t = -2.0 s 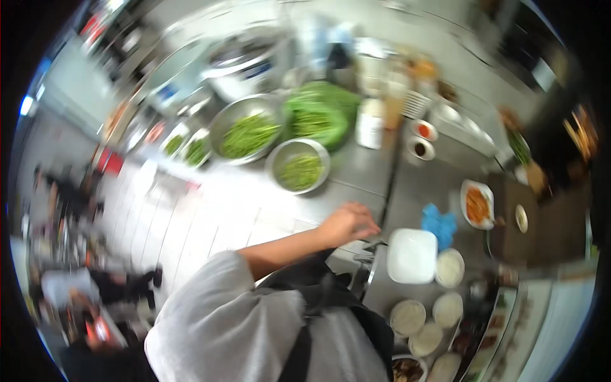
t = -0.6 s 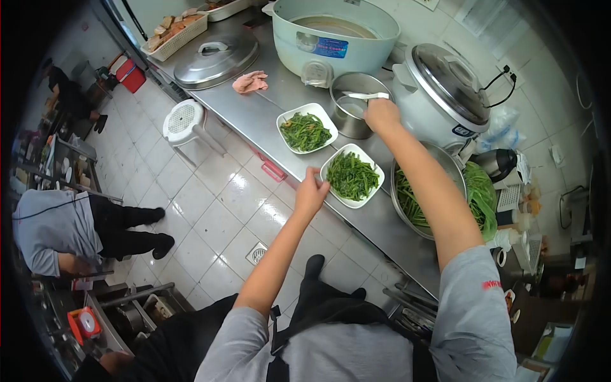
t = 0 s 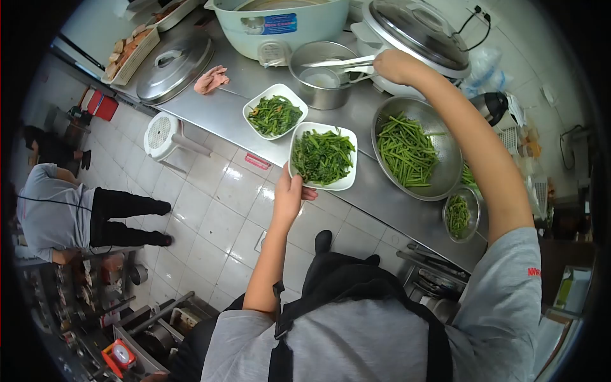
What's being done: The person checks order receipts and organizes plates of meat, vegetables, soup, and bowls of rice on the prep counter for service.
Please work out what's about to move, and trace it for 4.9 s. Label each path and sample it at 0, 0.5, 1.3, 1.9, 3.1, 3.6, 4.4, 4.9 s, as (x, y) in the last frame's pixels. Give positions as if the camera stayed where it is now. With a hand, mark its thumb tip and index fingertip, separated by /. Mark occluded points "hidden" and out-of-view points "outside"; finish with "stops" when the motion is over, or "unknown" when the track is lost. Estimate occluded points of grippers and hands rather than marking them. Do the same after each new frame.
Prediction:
white square dish of leafy greens: (323, 157) (440, 190) (490, 253) (486, 242) stops
metal tongs: (344, 63) (493, 194) (515, 279) (509, 266) (496, 267) (497, 268) hidden hidden
left hand: (297, 175)/(298, 161) (414, 195)/(421, 175) (480, 257)/(481, 245) (476, 245)/(476, 233) (474, 249)/(474, 242) (464, 260)/(463, 247) (502, 206)/(496, 202) (322, 44)/(313, 48)
right hand: (379, 67)/(383, 67) (512, 211)/(510, 197) (515, 291)/(516, 287) (510, 272)/(511, 267) (498, 276)/(499, 272) (501, 277)/(501, 273) (504, 241)/(515, 215) (507, 253)/(509, 253)

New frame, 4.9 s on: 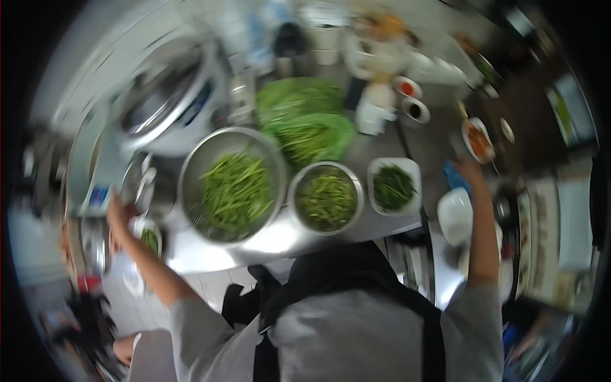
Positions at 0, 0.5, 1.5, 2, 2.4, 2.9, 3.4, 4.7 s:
white square dish of leafy greens: (393, 186) (393, 186) (419, 186) (416, 189) (414, 189) (413, 189) (419, 191) (401, 173)
blue cloth: (454, 176) (455, 167) (424, 158) (419, 155) (443, 158) (444, 161) (431, 164) (434, 186)
left hand: (119, 188)/(123, 189) (381, 228)/(376, 226) (405, 159)/(401, 158) (401, 164)/(399, 161) (401, 164)/(400, 160) (400, 164)/(398, 160) (398, 177)/(395, 174) (382, 175)/(382, 174)
right hand: (452, 166)/(458, 160) (462, 169)/(467, 168) (411, 157)/(408, 150) (418, 166)/(419, 157) (410, 166)/(408, 157) (410, 162)/(412, 155) (431, 182)/(440, 176) (415, 188)/(417, 198)

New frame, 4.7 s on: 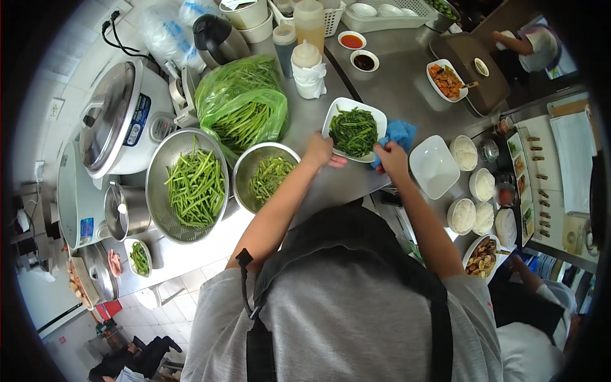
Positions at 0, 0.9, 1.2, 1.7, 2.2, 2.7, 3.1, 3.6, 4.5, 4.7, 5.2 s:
white square dish of leafy greens: (354, 131) (405, 49) (416, 50) (422, 52) stops
blue cloth: (398, 137) (382, 151) (382, 151) (378, 154) (366, 155) (370, 152) (370, 150) (370, 148) (374, 148) (393, 144) (393, 144)
white square dish of orange meat: (446, 80) (446, 80) (445, 84) (489, 91) stops
left hand: (332, 138)/(335, 136) (400, 58)/(405, 64) (416, 62)/(411, 65) unknown
right hand: (375, 144)/(381, 153) (454, 103)/(451, 103) (456, 100)/(451, 99) (392, 147)/(389, 133) (375, 149)/(375, 145) (380, 146)/(377, 138) (379, 144)/(376, 137) (376, 143)/(377, 137) (376, 147)/(376, 140) (404, 129)/(400, 110) (418, 119)/(424, 104)

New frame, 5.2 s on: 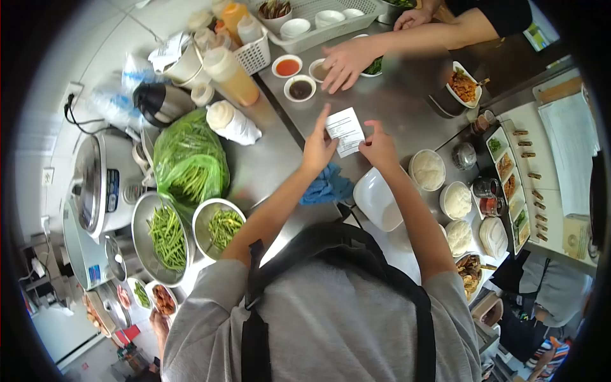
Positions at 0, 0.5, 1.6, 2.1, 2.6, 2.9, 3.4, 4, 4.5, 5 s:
white square dish of leafy greens with garlic: (141, 294) (141, 294) (141, 294) (141, 294) (140, 294) (123, 306) (218, 218) (286, 194) (293, 192) (301, 194)
blue cloth: (327, 185) (327, 185) (325, 189) (304, 196) (333, 167) (326, 169) (330, 150) (294, 148) (295, 150) (312, 173)
left hand: (342, 139)/(335, 116) (341, 158)/(338, 130) unknown
right hand: (364, 144)/(369, 125) (344, 152)/(346, 150) (339, 196)/(336, 185) (309, 198)/(304, 187) (329, 154)/(337, 152) (329, 143)/(333, 139) (379, 110)/(363, 103) (279, 163)/(276, 157) (298, 168)/(301, 158) (303, 167)/(301, 158)

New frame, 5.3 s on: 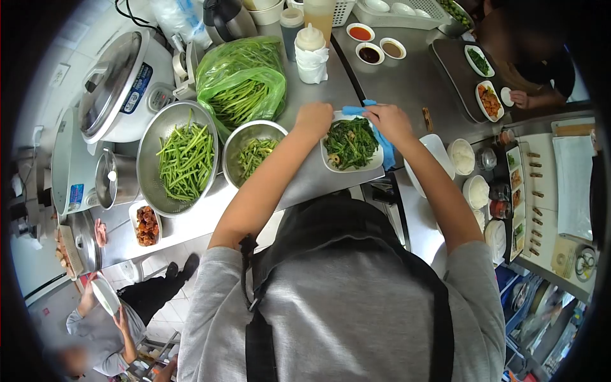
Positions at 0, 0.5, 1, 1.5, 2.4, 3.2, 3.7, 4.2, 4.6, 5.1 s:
white square dish of leafy greens with garlic: (351, 143) (357, 143) (350, 122) stops
blue cloth: (376, 129) (385, 165) (384, 162) (385, 155) (404, 169) (397, 205) (402, 227) (382, 209) (363, 187) (366, 175)
left hand: (331, 115)/(325, 118) (325, 141)/(326, 136) (348, 153)/(353, 157) (363, 164)/(359, 167) (390, 177)/(389, 171) (374, 204)/(371, 200) (355, 149)/(338, 129) (349, 182)/(344, 177) (338, 173)/(335, 156) (347, 165)/(329, 151)
right hand: (368, 114)/(371, 113) (385, 146)/(387, 166) (370, 143)/(367, 156) (400, 148)/(391, 154) (413, 165)/(402, 163) (404, 196)/(394, 200) (408, 207)/(398, 208) (391, 216)/(389, 199) (528, 231)/(530, 225) (536, 246)/(537, 245)

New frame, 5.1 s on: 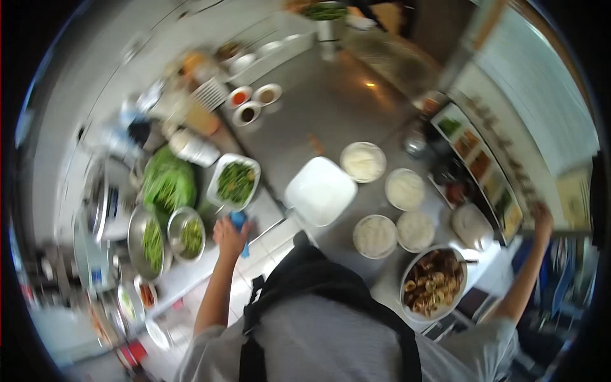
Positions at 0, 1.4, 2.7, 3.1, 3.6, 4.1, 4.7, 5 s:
white square dish of leafy greens with garlic: (234, 182) (242, 158) (350, 72) stops
paper order receipt: hidden hidden hidden hidden outside hidden (234, 110) (88, 132)
wooden clothespin: (316, 145) hidden (503, 187) (519, 169) (511, 147) hidden hidden hidden
wooden clothespin: (535, 202) (295, 96) (347, 54) (347, 54) (347, 54) (347, 54) hidden hidden
left hand: (245, 222)/(227, 216) (219, 170)/(223, 159) (326, 78)/(317, 72) (321, 89)/(323, 87) outside outside (117, 142)/(128, 125) unknown
right hand: (537, 206)/(538, 204) (249, 104)/(255, 96) (506, 205)/(512, 194) (520, 179)/(523, 173) (516, 153)/(518, 149) (437, 164)/(442, 152) (249, 87)/(239, 85) (83, 108)/(88, 117)

